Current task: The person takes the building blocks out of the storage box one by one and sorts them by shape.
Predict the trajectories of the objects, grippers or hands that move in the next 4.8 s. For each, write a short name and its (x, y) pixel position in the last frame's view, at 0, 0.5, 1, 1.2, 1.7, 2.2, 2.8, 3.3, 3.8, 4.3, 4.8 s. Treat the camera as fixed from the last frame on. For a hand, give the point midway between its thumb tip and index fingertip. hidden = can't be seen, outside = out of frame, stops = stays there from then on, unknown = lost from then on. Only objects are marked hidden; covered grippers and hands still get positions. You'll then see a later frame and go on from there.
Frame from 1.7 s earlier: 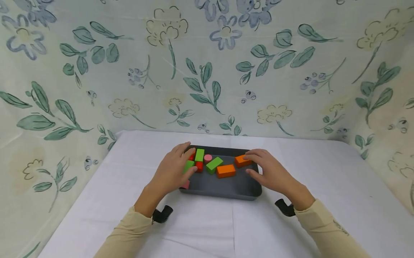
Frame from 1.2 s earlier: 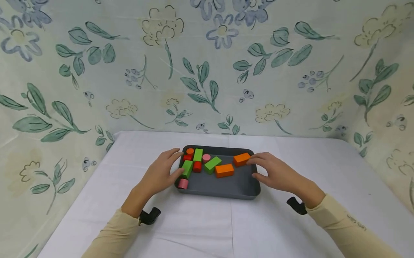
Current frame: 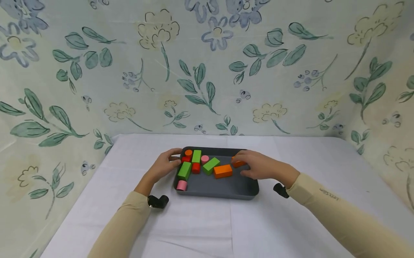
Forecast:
orange rectangular block: (223, 171) (222, 171) (221, 171) (222, 172) (223, 173) (223, 174) (248, 153) (268, 155) (265, 158) (262, 160) (260, 162)
right hand: (240, 170) (229, 170) (226, 171) (226, 171) (227, 172) (225, 174) (251, 154) (270, 156) (266, 159) (264, 160) (263, 162)

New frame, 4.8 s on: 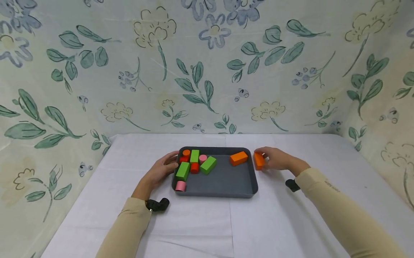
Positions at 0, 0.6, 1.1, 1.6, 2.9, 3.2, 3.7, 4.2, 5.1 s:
orange rectangular block: (239, 158) (239, 158) (235, 159) (231, 161) (233, 161) (241, 159) (270, 151) (277, 152) (272, 159)
right hand: (262, 160) (261, 154) (243, 158) (237, 162) (235, 160) (242, 157) (272, 152) (278, 154) (274, 159)

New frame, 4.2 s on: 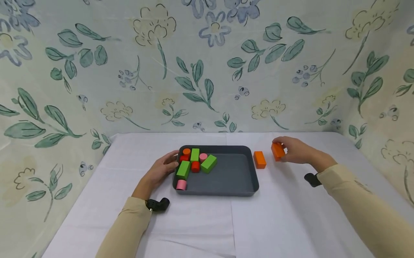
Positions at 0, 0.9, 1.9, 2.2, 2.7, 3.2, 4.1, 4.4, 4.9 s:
orange rectangular block: (278, 150) (273, 157) (269, 158) stops
right hand: (279, 152) (274, 157) (271, 159) (269, 160) (267, 149) (233, 139) (210, 157) (209, 162) (208, 163)

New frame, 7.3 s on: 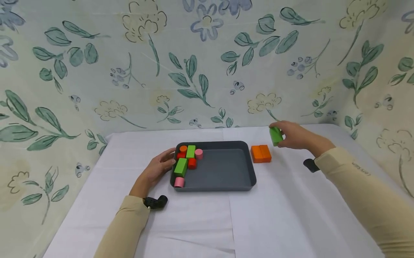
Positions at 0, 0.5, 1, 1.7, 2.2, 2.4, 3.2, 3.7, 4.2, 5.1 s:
green rectangular block: (276, 135) (282, 145) (277, 150) (276, 153) stops
right hand: (277, 137) (283, 146) (279, 151) (276, 153) (276, 154) (275, 154) (274, 154) (269, 146) (239, 135) (195, 155)

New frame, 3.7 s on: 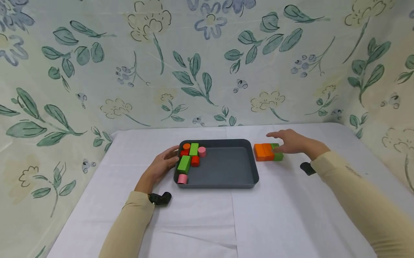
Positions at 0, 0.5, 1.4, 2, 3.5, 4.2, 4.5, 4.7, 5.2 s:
green rectangular block: (184, 165) (184, 165) (184, 165) (182, 164) (186, 165) (205, 152) (220, 148) (230, 147) (257, 147)
right hand: (272, 144) (242, 133) (198, 153) (187, 165) (188, 165) (205, 153) (221, 149) (231, 148) (260, 147)

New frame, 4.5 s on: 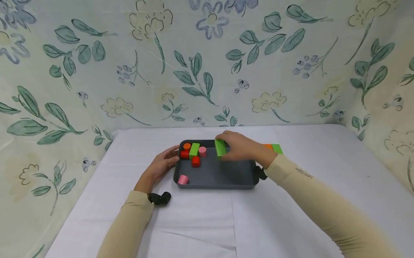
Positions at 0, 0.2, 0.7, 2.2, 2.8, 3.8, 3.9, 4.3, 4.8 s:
green rectangular block: (221, 148) (230, 148) (258, 147) (288, 151) (286, 151) (285, 151) stops
right hand: (221, 149) (232, 148) (261, 148) (291, 153) (289, 151) (287, 152) (287, 151) (287, 142) (256, 127)

